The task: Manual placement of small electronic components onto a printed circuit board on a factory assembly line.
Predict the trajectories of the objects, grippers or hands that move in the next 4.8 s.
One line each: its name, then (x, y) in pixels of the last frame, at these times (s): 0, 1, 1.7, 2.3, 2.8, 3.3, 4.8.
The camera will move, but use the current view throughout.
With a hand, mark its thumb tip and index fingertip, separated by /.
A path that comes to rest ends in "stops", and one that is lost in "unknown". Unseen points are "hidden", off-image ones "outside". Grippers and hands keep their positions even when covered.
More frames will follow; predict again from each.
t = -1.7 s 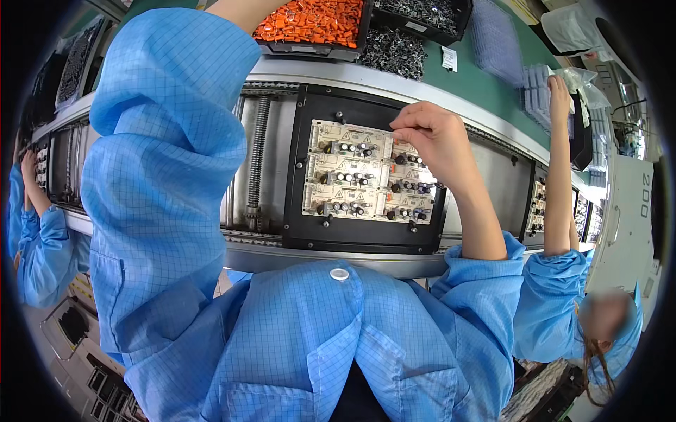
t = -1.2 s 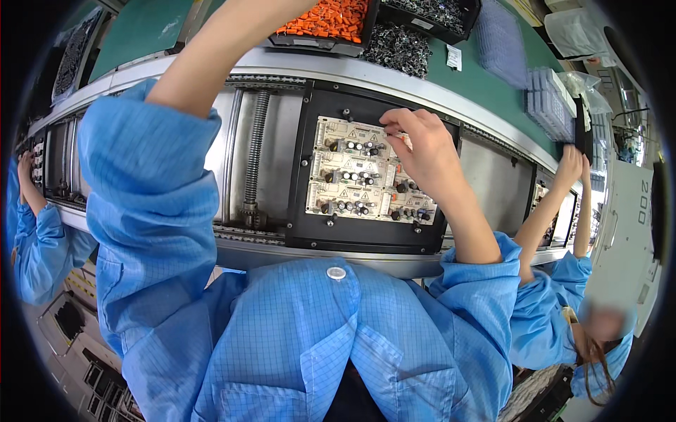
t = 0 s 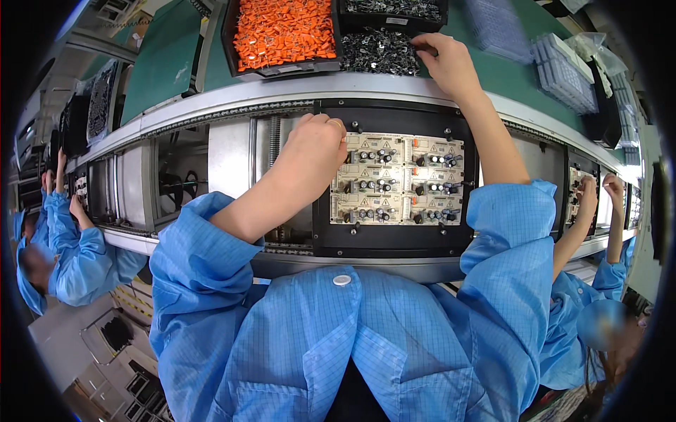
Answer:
small orange component: hidden hidden hidden hidden (331, 156) (346, 164) hidden
left hand: (339, 145)/(340, 140) outside outside (282, 34)/(277, 26) (327, 165)/(327, 153) (343, 173)/(345, 161) (357, 166)/(378, 143)
right hand: (421, 51)/(415, 39) (421, 167)/(416, 162) (409, 173)/(399, 158) (479, 137)/(485, 127) (462, 65)/(460, 53) (445, 58)/(440, 46) (467, 174)/(461, 165)

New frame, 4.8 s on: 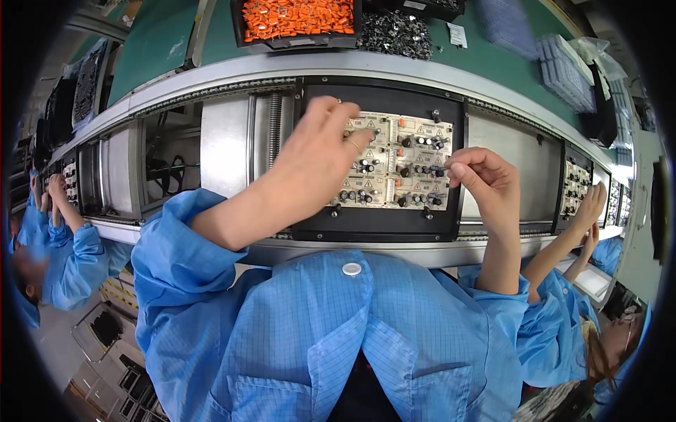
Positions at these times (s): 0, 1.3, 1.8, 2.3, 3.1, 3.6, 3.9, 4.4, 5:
black pallet with circuit board panel: (382, 160) (382, 160) (382, 160) (382, 160) (382, 160) (382, 160) (382, 160) (387, 154) (507, 176)
small orange component: hidden hidden hidden (306, 155) (322, 179) (324, 176) (325, 174) (327, 170) hidden
left hand: (338, 154)/(363, 131) outside outside (310, 162)/(313, 151) (322, 189)/(324, 180) (327, 186)/(329, 176) (330, 185)/(331, 177) (296, 174)/(303, 154) (301, 180)/(333, 160)
right hand: (456, 168)/(451, 158) (417, 191)/(410, 182) (410, 182)/(401, 175) (395, 184)/(385, 170) (394, 182)/(385, 156) (397, 179)/(386, 151) (414, 180)/(420, 152) (359, 210)/(353, 199) (361, 52)/(356, 31)

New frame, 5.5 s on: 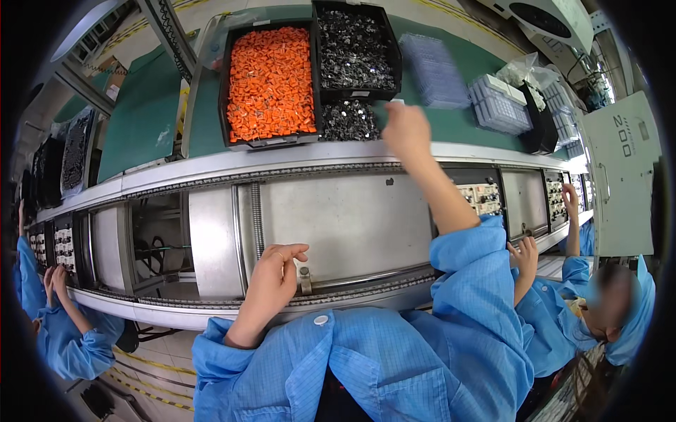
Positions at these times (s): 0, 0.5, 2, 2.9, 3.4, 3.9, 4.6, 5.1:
black pallet with circuit board panel: (64, 248) (64, 248) (64, 248) (79, 253) (118, 254) (218, 244) (280, 238) (280, 238)
left hand: (289, 263)/(305, 248) (289, 260)/(304, 248) (287, 241)/(283, 222) (118, 269)/(109, 269) (162, 267)/(160, 266) (278, 266)/(271, 263) (276, 67)/(277, 61) (277, 66)/(274, 60)
right hand: (392, 120)/(390, 104) (387, 106)/(392, 106) (397, 97)/(399, 93) (374, 110)/(371, 105) (380, 107)/(378, 104) (371, 110)/(369, 105) (338, 195)/(328, 181) (334, 200)/(326, 189)

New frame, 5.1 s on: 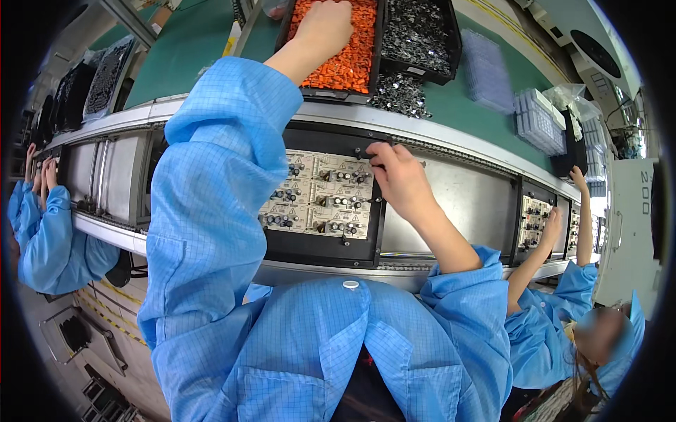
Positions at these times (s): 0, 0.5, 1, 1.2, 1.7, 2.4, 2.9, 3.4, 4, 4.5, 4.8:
small orange component: hidden hidden hidden (333, 98) (331, 125) (328, 159) stops
left hand: (342, 23)/(340, 16) (336, 15)/(332, 9) (333, 22)/(328, 23) (327, 99)/(328, 93) (317, 164)/(316, 155) (326, 156)/(323, 149) (311, 24)/(306, 25) (309, 20)/(305, 22) (313, 140)/(313, 136) (319, 190)/(317, 187) (316, 191)/(316, 186)
right hand: (376, 167)/(370, 153) (439, 114)/(436, 100) (431, 129)/(428, 120) (398, 166)/(391, 160) (407, 163)/(399, 157) (411, 175)/(405, 164) (380, 192)/(372, 175) (377, 191)/(367, 177) (416, 109)/(415, 94) (418, 109)/(416, 98) (429, 104)/(425, 97)

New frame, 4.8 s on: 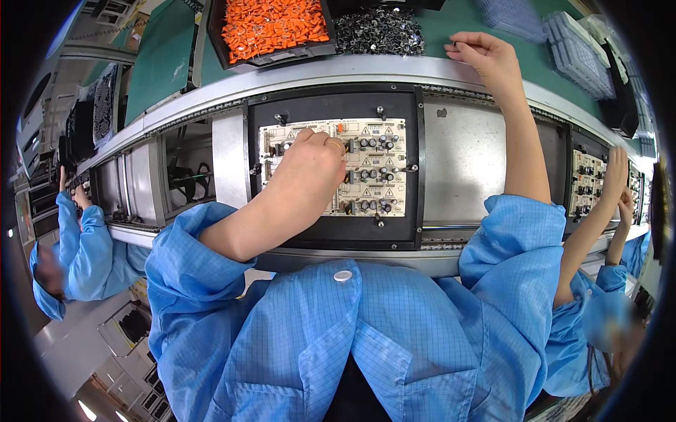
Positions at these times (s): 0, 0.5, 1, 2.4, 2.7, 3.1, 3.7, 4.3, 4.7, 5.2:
small orange component: hidden hidden hidden hidden (317, 163) hidden hidden hidden (344, 186) (344, 186)
left hand: (337, 167)/(337, 162) (340, 165)/(337, 163) outside (285, 86)/(287, 80) (313, 169)/(313, 161) (329, 193)/(333, 182) (342, 197)/(345, 189) (344, 193)/(343, 186) (258, 7)/(252, 5) outside
right hand: (459, 43)/(452, 37) (489, 62)/(478, 53) (421, 192)/(415, 175) (413, 190)/(403, 174) (433, 145)/(428, 127) (397, 25)/(389, 14) (402, 22)/(401, 16) (415, 54)/(413, 46) (392, 176)/(379, 159) (341, 125)/(327, 113)

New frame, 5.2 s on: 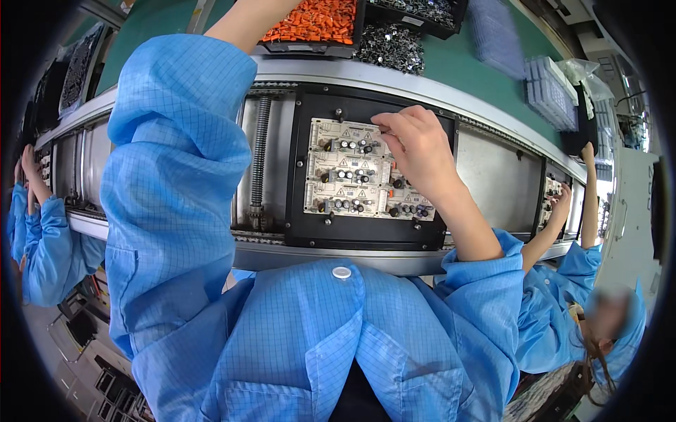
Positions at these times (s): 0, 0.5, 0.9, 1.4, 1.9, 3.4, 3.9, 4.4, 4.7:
left hand: outside outside outside (314, 103)/(320, 93) (319, 133)/(319, 127) outside outside (315, 158)/(318, 149) (318, 163)/(318, 155)
right hand: (386, 135)/(379, 121) (409, 104)/(400, 86) (424, 58)/(419, 44) (425, 56)/(422, 44) (457, 85)/(452, 74) (389, 159)/(383, 146) (398, 62)/(389, 45) (413, 58)/(410, 47) (443, 98)/(440, 82)

